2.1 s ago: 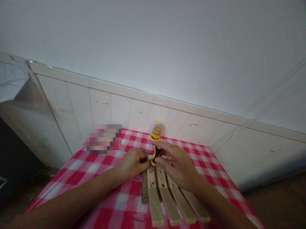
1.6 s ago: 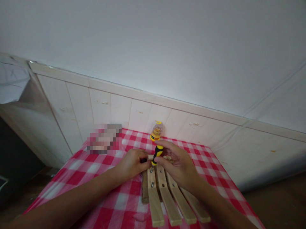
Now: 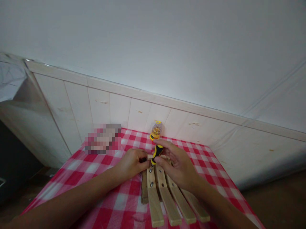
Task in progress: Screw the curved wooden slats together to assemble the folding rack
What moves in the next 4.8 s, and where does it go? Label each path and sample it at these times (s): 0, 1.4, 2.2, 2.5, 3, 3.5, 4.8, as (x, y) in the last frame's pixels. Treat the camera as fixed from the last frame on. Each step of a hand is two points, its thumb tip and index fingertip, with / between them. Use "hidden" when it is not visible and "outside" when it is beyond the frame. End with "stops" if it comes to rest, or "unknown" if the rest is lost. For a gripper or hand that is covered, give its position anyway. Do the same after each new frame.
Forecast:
yellow and black screwdriver: (156, 155) (156, 156) (161, 152) (168, 147) (175, 158) (164, 169) (161, 175)
folding rack of curved wooden slats: (168, 190) (168, 190) (168, 187) (168, 185) (167, 183) (169, 189) (168, 191)
right hand: (156, 159)/(153, 143) (156, 159)/(151, 146) (158, 154)/(158, 139) (164, 148)/(165, 132) (173, 158)/(172, 138) (163, 168)/(161, 153) (164, 173)/(159, 164)

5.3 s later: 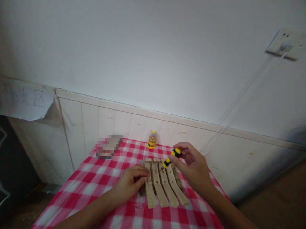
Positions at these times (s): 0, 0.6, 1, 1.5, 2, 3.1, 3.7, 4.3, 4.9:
yellow and black screwdriver: (172, 158) (195, 201) (213, 214) (202, 193) (177, 171) (170, 174) stops
folding rack of curved wooden slats: (162, 183) (160, 180) (162, 178) (161, 173) (159, 173) stops
left hand: (147, 177)/(151, 178) (140, 163)/(143, 156) (144, 167)/(149, 164) (142, 183)/(140, 167) (153, 208)/(164, 195) (157, 212)/(162, 197) (159, 213)/(163, 197) (158, 213)/(163, 196) (158, 210)/(163, 195)
right hand: (170, 155)/(174, 150) (194, 181)/(191, 175) (221, 200)/(216, 197) (204, 189)/(209, 181) (177, 167)/(177, 158) (171, 174)/(172, 164) (171, 175)/(171, 163) (172, 174)/(172, 162) (171, 176)/(171, 165)

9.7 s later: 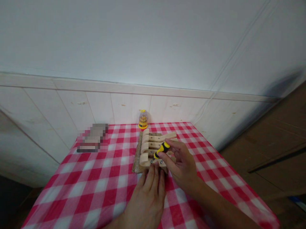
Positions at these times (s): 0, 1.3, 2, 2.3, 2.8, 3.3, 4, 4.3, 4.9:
yellow and black screwdriver: (162, 150) (158, 154) (158, 153) (157, 154) (158, 152) (158, 154) (170, 147) (168, 148) (169, 150)
right hand: (160, 153)/(165, 141) (160, 157)/(155, 145) (159, 157)/(156, 143) (159, 156)/(153, 142) (159, 154)/(156, 141) (160, 157)/(154, 143) (170, 149)/(174, 135) (168, 151)/(170, 136) (170, 153)/(169, 140)

